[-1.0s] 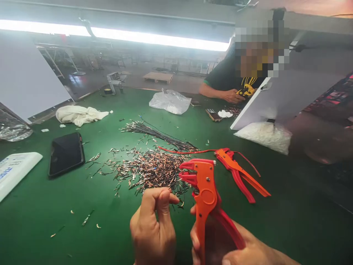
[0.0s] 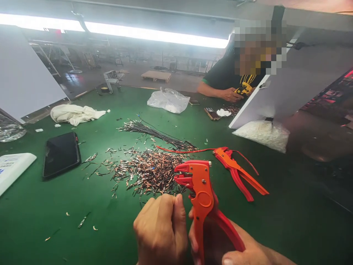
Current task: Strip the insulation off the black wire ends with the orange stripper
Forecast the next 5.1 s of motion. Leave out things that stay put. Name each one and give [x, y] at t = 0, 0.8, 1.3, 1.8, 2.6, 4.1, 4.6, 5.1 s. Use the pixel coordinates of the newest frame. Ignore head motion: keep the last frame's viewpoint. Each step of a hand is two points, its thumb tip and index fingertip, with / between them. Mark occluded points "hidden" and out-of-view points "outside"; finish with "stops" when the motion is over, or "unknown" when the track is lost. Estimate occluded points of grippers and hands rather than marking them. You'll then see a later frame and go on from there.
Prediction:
orange and red wire stripper: [204, 200] [209, 199] [210, 202] [211, 205] [207, 185] [224, 188] [229, 182] [222, 178]
short black wire piece: hidden [182, 194] [187, 191] [192, 189] hidden hidden hidden hidden
left hand: [175, 200]/[178, 220] [176, 191]/[178, 225] [190, 187]/[193, 218] [189, 189]/[195, 216] [201, 208]/[197, 225] unknown
right hand: outside/[198, 247] outside/[202, 243] outside/[183, 213] outside/[214, 251] [211, 218]/[204, 233] [229, 244]/[201, 222] [238, 215]/[211, 186] [233, 204]/[207, 186]

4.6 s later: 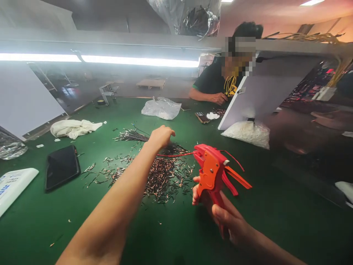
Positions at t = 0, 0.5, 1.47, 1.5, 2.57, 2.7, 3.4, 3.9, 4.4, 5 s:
orange and red wire stripper: [210, 179] [206, 176] [203, 174] [203, 174] [246, 157] [236, 159] [235, 155] [243, 156] [240, 159] [221, 160]
long black wire with blue tip: hidden hidden hidden hidden [196, 132] [193, 127] [207, 168] [218, 200] [216, 203] [179, 174]
right hand: [215, 206]/[196, 184] [212, 197]/[193, 184] [210, 192]/[192, 186] [210, 192]/[192, 186] [252, 175]/[230, 167] [245, 176]/[221, 169] [247, 167]/[226, 166] [251, 175]/[229, 169] [246, 178]/[226, 171] [227, 168]/[207, 167]

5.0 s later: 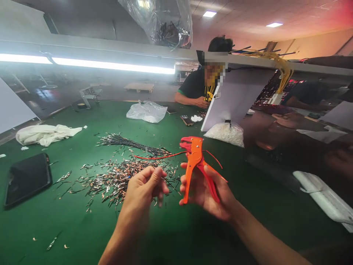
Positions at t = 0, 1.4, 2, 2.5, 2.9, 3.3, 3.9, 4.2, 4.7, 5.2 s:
orange and red wire stripper: [196, 159] [190, 168] [192, 173] [199, 175] [199, 175] [195, 190] [194, 195] [197, 195] [198, 189] [200, 181]
long black wire with blue tip: [156, 175] [85, 173] [119, 185] [136, 177] [122, 172] [100, 178] [111, 176] [115, 177] [112, 177] [104, 172]
left hand: [168, 167]/[166, 178] [151, 156]/[158, 168] [178, 167]/[182, 184] [185, 169]/[189, 186] [174, 161]/[176, 178] [153, 152]/[155, 169] [161, 153]/[158, 175] [167, 154]/[161, 174] [163, 150]/[157, 167] [159, 152]/[160, 162]
right hand: [202, 166]/[184, 167] [201, 197]/[177, 180] [199, 203]/[175, 187] [195, 195]/[184, 200] [199, 202]/[183, 199] [198, 234]/[175, 214] [192, 228]/[174, 228] [189, 226]/[176, 226] unknown

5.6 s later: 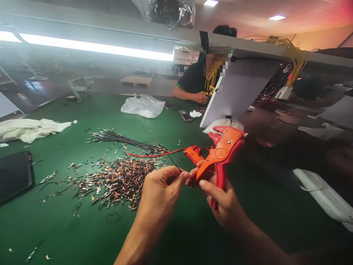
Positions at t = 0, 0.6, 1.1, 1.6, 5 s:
orange and red wire stripper: [220, 155] [217, 162] [225, 164] [209, 166] [205, 168]
long black wire with blue tip: [172, 161] [167, 161] [168, 158] [166, 142] [97, 172]
left hand: [189, 172]/[187, 188] [183, 168]/[180, 184] [182, 168]/[179, 185] [181, 171]/[173, 185] [129, 171]/[124, 171]
right hand: [200, 178]/[200, 168] [202, 192]/[197, 175] [205, 192]/[200, 173] [195, 199]/[189, 182] [191, 198]/[184, 182]

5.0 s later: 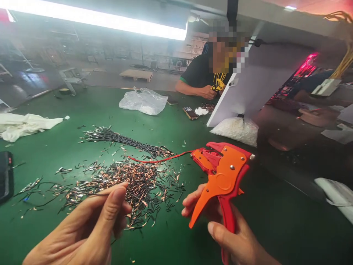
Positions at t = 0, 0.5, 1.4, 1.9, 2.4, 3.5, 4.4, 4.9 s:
orange and red wire stripper: [223, 183] [223, 191] [215, 214] [209, 233] [203, 225] [213, 205] [206, 209] [202, 211]
long black wire with blue tip: [80, 193] [122, 206] [17, 226] outside outside outside hidden hidden
left hand: [126, 189]/[119, 186] [173, 206]/[175, 204] [111, 194]/[105, 197] [121, 199]/[119, 196] [137, 225]/[145, 225] [173, 220]/[180, 220] unknown
right hand: [206, 223]/[197, 201] [227, 260]/[191, 212] outside/[188, 241] outside outside/[177, 247] outside/[195, 247] unknown

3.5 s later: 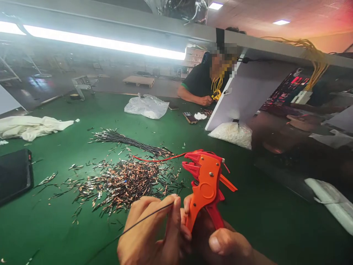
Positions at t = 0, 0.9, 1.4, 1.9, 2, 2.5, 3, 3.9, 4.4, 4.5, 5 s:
orange and red wire stripper: [206, 191] [200, 195] [197, 197] [194, 199] [194, 199] [194, 199] [202, 201] [197, 199] [197, 193] [200, 195] [210, 170]
long black wire with blue tip: hidden hidden hidden [143, 225] [138, 221] [97, 201] [80, 207] [88, 206] [93, 206] [89, 204] [85, 203]

